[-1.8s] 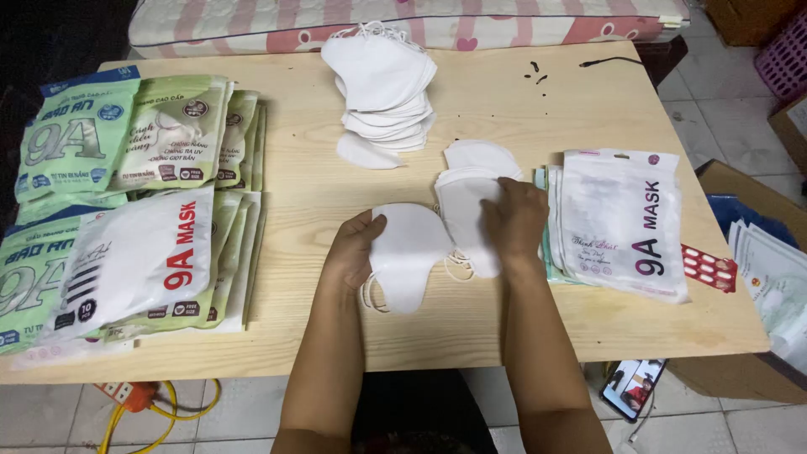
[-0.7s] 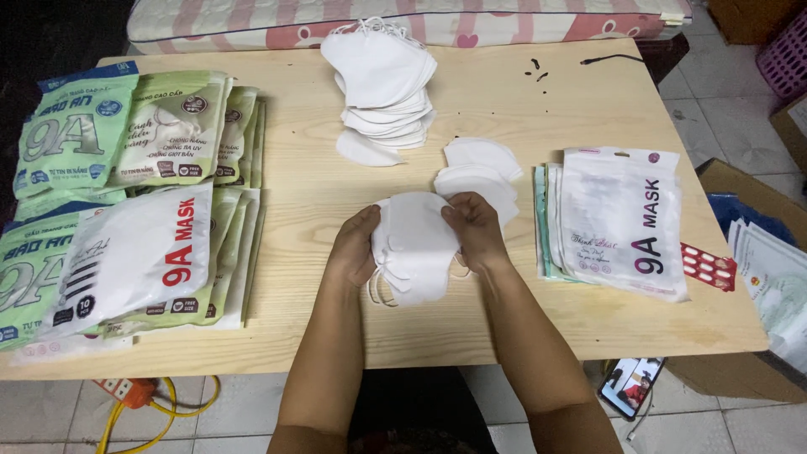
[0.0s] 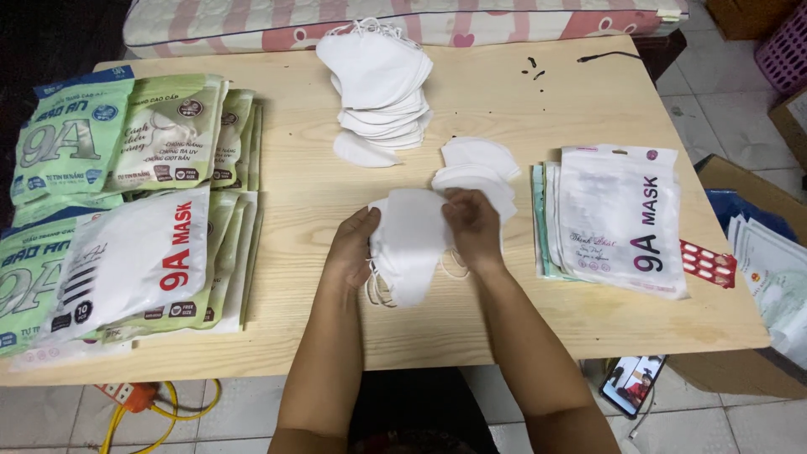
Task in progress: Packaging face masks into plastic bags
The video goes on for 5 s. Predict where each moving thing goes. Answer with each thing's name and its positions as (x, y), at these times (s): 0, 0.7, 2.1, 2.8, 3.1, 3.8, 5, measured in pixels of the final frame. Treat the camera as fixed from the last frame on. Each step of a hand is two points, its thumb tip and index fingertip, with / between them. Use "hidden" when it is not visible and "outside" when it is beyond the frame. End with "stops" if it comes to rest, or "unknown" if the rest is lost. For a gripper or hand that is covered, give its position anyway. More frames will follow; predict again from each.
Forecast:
white face mask: (485, 192) (485, 192) (480, 196) (476, 254) (420, 250) hidden hidden
right hand: (444, 206)/(451, 199) (434, 213)/(438, 208) (519, 184)/(525, 183) (476, 217)/(469, 202) (434, 218)/(438, 208) (474, 191)/(471, 188) (517, 179)/(514, 176)

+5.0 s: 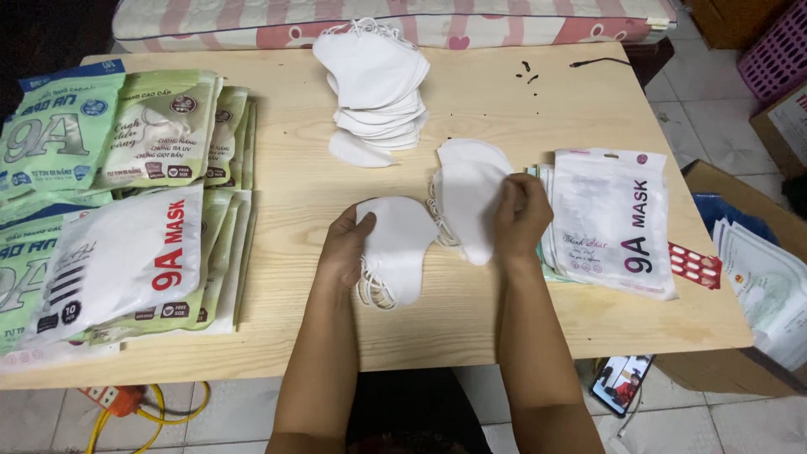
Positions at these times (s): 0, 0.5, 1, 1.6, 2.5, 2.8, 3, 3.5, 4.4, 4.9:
white face mask: (473, 202) (415, 237) (403, 246) hidden hidden hidden hidden hidden hidden hidden
white face mask: hidden (478, 194) (478, 194) (463, 207) (469, 203) (465, 216) (416, 237) (405, 247) hidden hidden
white face mask: hidden hidden hidden hidden hidden hidden (475, 192) (475, 192) (461, 208) (462, 211)
right hand: (511, 181)/(508, 179) (443, 206)/(445, 202) (432, 214)/(431, 209) (471, 201)/(500, 170) (510, 180)/(504, 173) (485, 188)/(484, 185) (440, 204)/(438, 200) (427, 212)/(422, 209) (472, 206)/(502, 169) (491, 191)/(495, 183)

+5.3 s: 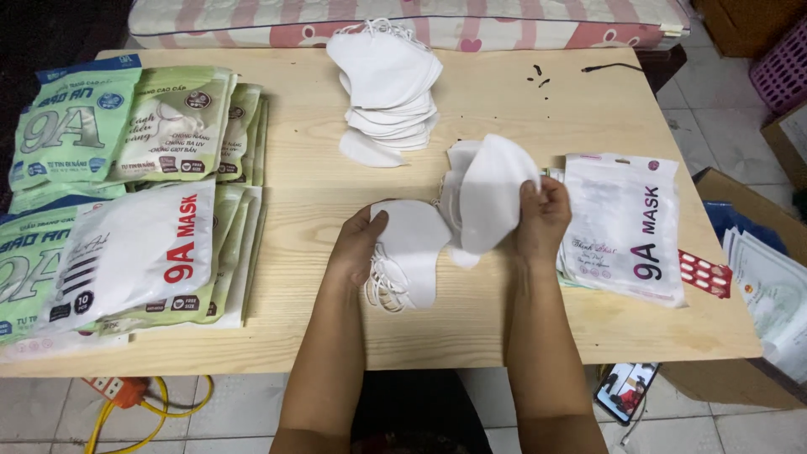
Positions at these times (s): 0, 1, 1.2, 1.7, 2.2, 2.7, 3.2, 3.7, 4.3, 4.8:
stack of white face masks: (409, 248) (412, 248) (411, 248) (411, 249) (398, 254) (412, 253) (414, 252) (406, 244) (412, 250) (394, 221)
white face mask: hidden (464, 210) (469, 211) (470, 212) (443, 240) (416, 251) hidden hidden hidden hidden
white face mask: hidden hidden hidden hidden (482, 181) (482, 181) (471, 198) (480, 225) (416, 247) hidden
left hand: (387, 213)/(391, 203) (388, 212)/(393, 202) (389, 213)/(392, 203) (389, 213)/(393, 202) (390, 214)/(395, 206) (400, 221)/(400, 203) (400, 224)/(402, 202) (385, 211)/(383, 195) (400, 215)/(397, 198) (362, 201)/(355, 190)
right hand: (538, 186)/(547, 183) (475, 196)/(478, 191) (482, 207)/(511, 176) (500, 189)/(501, 183) (460, 203)/(464, 193) (439, 217)/(440, 209) (479, 214)/(503, 181) (497, 193)/(505, 189) (433, 219)/(436, 208) (426, 283)/(419, 284)

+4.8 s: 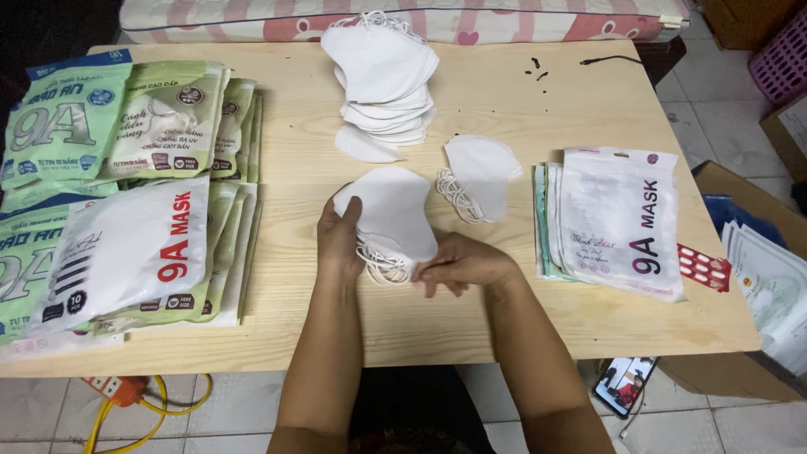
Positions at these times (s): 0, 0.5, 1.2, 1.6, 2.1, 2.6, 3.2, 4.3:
stack of white face masks: (391, 217) (401, 238) (419, 209) (415, 212) (411, 237) (419, 239) (387, 215) (387, 235)
left hand: (358, 196)/(351, 186) (375, 207)/(367, 184) (368, 193)/(380, 183) (360, 203)/(366, 169) (367, 178)/(403, 194) (409, 231)/(402, 199) (342, 181)/(365, 167) (360, 185)/(396, 191)
right hand: (423, 279)/(416, 280) (430, 222)/(409, 215) (420, 213)/(418, 202) (411, 245)/(417, 222) (432, 220)/(412, 211) (458, 206)/(450, 183) (391, 245)/(398, 228) (404, 242)/(395, 236)

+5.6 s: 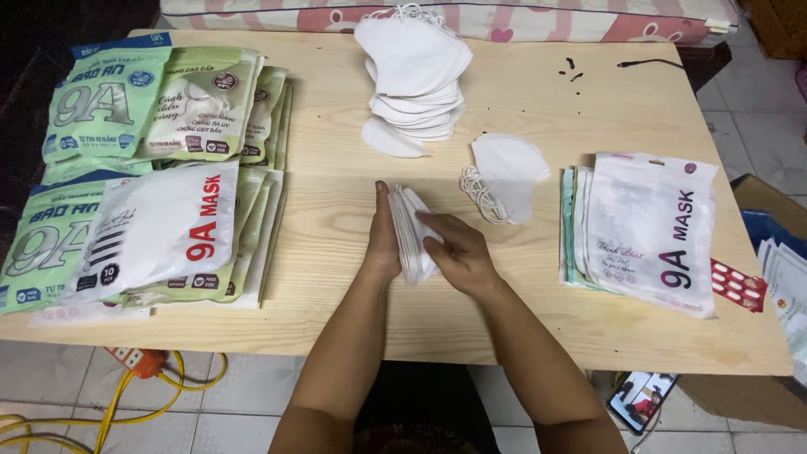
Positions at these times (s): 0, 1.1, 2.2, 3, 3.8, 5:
stack of white face masks: (412, 232) (412, 231) (412, 231) (414, 230) (419, 231) (436, 200)
left hand: (387, 179)/(418, 187) (388, 177)/(416, 186) (384, 178)/(417, 188) (386, 177)/(410, 184) (390, 174)/(425, 187) (370, 183)/(367, 183)
right hand: (426, 238)/(420, 218) (420, 249)/(416, 226) (424, 240)/(418, 216) (426, 239)/(418, 215) (422, 247)/(416, 222) (466, 212)/(479, 186)

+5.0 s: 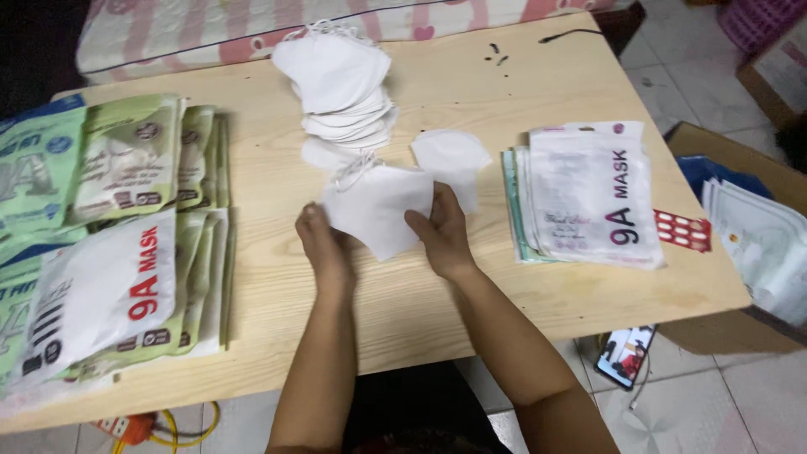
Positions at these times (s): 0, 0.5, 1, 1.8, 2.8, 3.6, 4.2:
stack of white face masks: (378, 207) (376, 215) (356, 218) (369, 218) (491, 194) (506, 255) (524, 264)
white 9A MASK plastic bag with purple lettering: (593, 193) (593, 193) (593, 193) (590, 192) (369, 312) (363, 306) (353, 299)
left hand: (308, 203)/(310, 203) (382, 217)/(363, 217) (479, 231)/(481, 213) (566, 250)/(568, 236) (280, 336)/(297, 320) (441, 355)/(414, 301) (413, 337)/(405, 308)
right hand: (409, 213)/(417, 186) (405, 221)/(407, 193) (402, 205)/(401, 188) (400, 218)/(400, 192) (526, 218)/(544, 191) (537, 276)/(550, 255) (555, 286)/(570, 268)

